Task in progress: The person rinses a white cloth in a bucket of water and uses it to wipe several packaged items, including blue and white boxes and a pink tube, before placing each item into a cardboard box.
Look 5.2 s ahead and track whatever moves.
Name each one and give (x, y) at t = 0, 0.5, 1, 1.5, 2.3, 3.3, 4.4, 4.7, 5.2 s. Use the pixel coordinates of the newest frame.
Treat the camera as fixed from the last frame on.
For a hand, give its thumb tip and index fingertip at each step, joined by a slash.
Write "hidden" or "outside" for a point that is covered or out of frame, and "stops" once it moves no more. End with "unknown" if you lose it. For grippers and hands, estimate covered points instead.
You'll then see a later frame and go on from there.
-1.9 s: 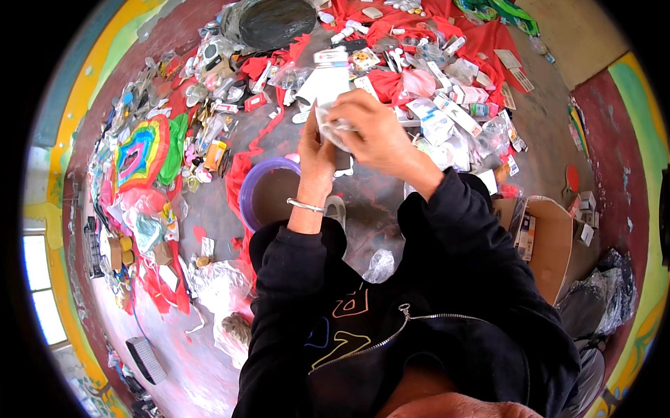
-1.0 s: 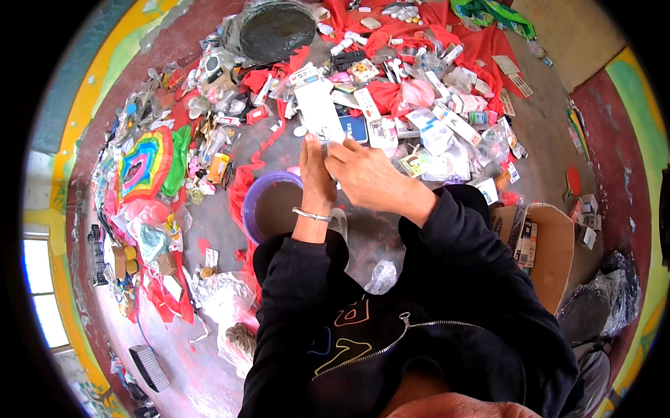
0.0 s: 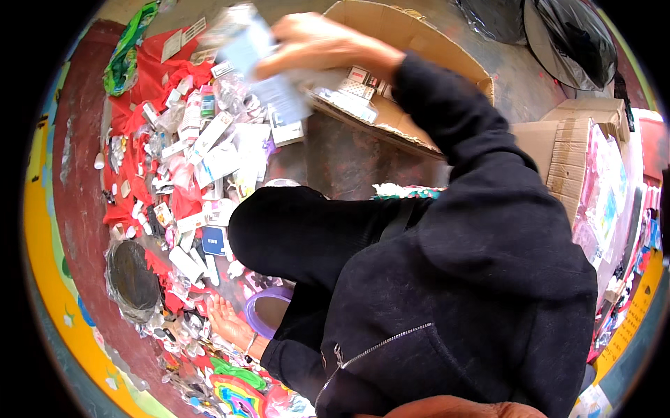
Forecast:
white wiping cloth: hidden hidden hidden hidden (434, 128) hidden (284, 169) (265, 202) (225, 283)
slim white box with dark label: (262, 65) (393, 106) (399, 102) (394, 103) (399, 109) stops
long white and blue carton: (209, 137) (209, 137) (209, 137) (209, 137) (209, 137) (209, 137) (251, 164) (201, 185) (179, 299)
left hand: (208, 308)/(208, 297) (226, 307)/(227, 299) (234, 299)/(238, 292) (250, 290)/(250, 286) (234, 284)/(237, 278) (207, 318)/(218, 322) (217, 295)/(225, 299) (201, 284)/(201, 275) (188, 302)/(174, 293)
right hand: (266, 78)/(283, 60) (404, 116)/(406, 115) (413, 121)/(414, 119) (399, 117)/(402, 118) (432, 118)/(434, 119) (233, 120)/(229, 112) (272, 175)/(261, 164) (216, 189)/(200, 173) (215, 305)/(198, 293)

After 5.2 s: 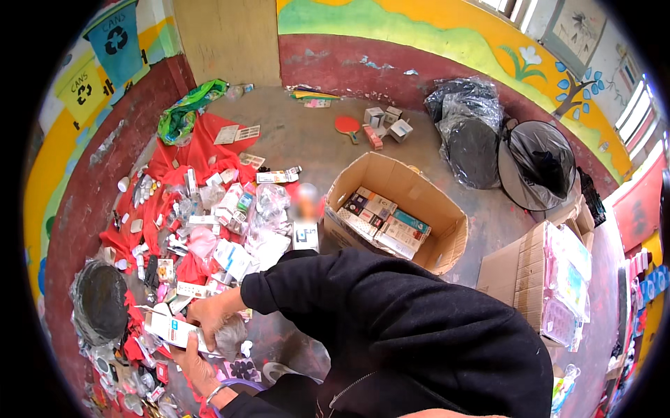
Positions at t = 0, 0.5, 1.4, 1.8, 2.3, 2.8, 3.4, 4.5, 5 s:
white wiping cloth: (230, 336) (206, 306) (215, 327) (221, 332) (222, 331) (225, 328) (218, 313) (209, 337) (213, 336)
long white and blue carton: (176, 331) (176, 335) (181, 320) (187, 329) (189, 330) (194, 329) (201, 332) (211, 353) (212, 355)
left hand: (187, 336)/(172, 325) (193, 334)/(174, 333) (205, 322)/(168, 320) (189, 328)/(184, 319) (171, 332)/(184, 322) (190, 326)/(190, 318) (183, 340)/(195, 321) (175, 346)/(183, 328) (175, 349)/(184, 328)
right hand: (215, 348)/(197, 336) (185, 294)/(184, 294) (185, 309)/(185, 313) (190, 316)/(185, 318) (194, 318)/(187, 320) (195, 317)/(189, 316) (191, 302)/(179, 309) (191, 344)/(181, 338) (201, 347)/(172, 339)

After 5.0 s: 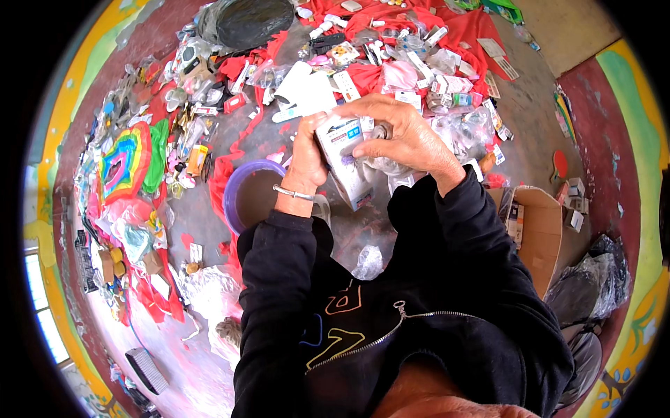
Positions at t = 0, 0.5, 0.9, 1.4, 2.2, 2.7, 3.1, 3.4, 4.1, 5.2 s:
white wiping cloth: (385, 157) (380, 158) (378, 154) (390, 157) (389, 148) (394, 167) (395, 169) (393, 167) (401, 167) (401, 166)
long white and blue carton: (347, 160) (345, 159) (343, 150) (342, 159) (343, 169) (341, 163) (345, 162) (342, 162) (345, 162) (350, 144)
left hand: (318, 113)/(349, 111) (294, 100)/(346, 101) (362, 143)/(321, 84) (357, 148)/(339, 105) (357, 159)/(327, 112) (357, 160)/(337, 106) (362, 164)/(344, 106) (360, 161)/(342, 105) (368, 164)/(350, 106) (362, 157)/(348, 116)
right hand: (357, 147)/(341, 107) (354, 139)/(352, 109) (358, 132)/(358, 102) (366, 127)/(361, 100) (371, 122)/(368, 113) (361, 139)/(358, 116) (364, 129)/(359, 111) (370, 127)/(360, 111) (370, 126)/(371, 118) (373, 133)/(367, 116)

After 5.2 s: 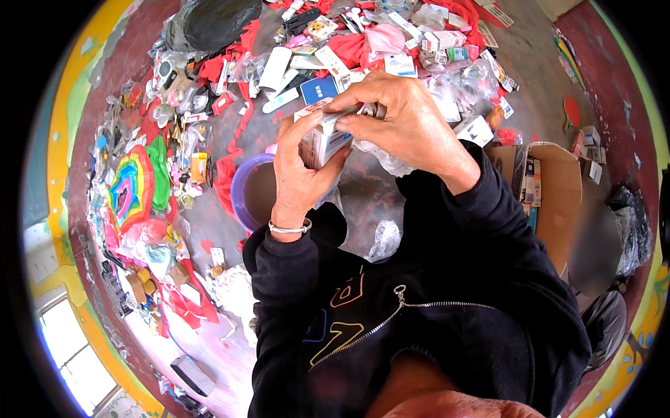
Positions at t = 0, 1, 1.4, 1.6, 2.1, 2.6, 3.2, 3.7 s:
white wiping cloth: (387, 157) (386, 151) (376, 146) (367, 155) (378, 151) (320, 100) (280, 117) (370, 128)
long white and blue carton: (326, 141) (324, 139) (321, 155) (321, 164) (320, 158) (316, 144) (319, 169) (272, 145)
left hand: (346, 148)/(315, 112) (346, 147)/(319, 110) (343, 149)/(306, 107) (330, 147)/(286, 105) (333, 148)/(299, 117) (345, 150)/(260, 109) (270, 117)/(269, 102) (214, 129)/(219, 119)
right hand: (347, 125)/(337, 107) (342, 118)/(339, 109) (339, 122)/(327, 109) (334, 132)/(310, 108) (351, 115)/(332, 95) (306, 106)/(309, 97) (281, 127)/(279, 112) (343, 100)/(345, 103)

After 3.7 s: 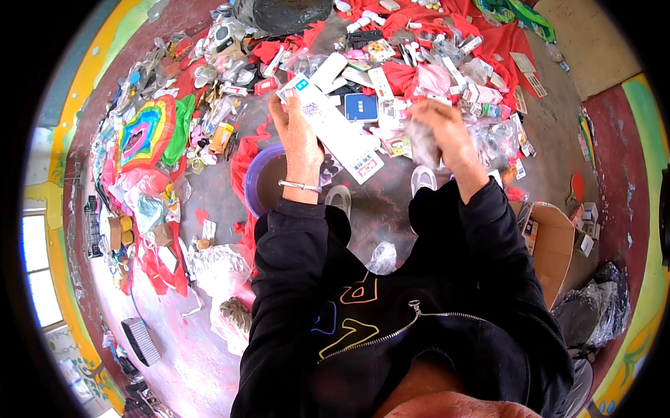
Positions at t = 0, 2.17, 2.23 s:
white wiping cloth: (423, 142) (387, 154) (437, 109)
long white and blue carton: (331, 129) (359, 89) (357, 92)
left hand: (288, 92)/(291, 88) (324, 101)/(342, 99) (323, 103)/(344, 99)
right hand: (411, 111)/(407, 116) (390, 111)/(390, 112) (420, 98)/(419, 97)

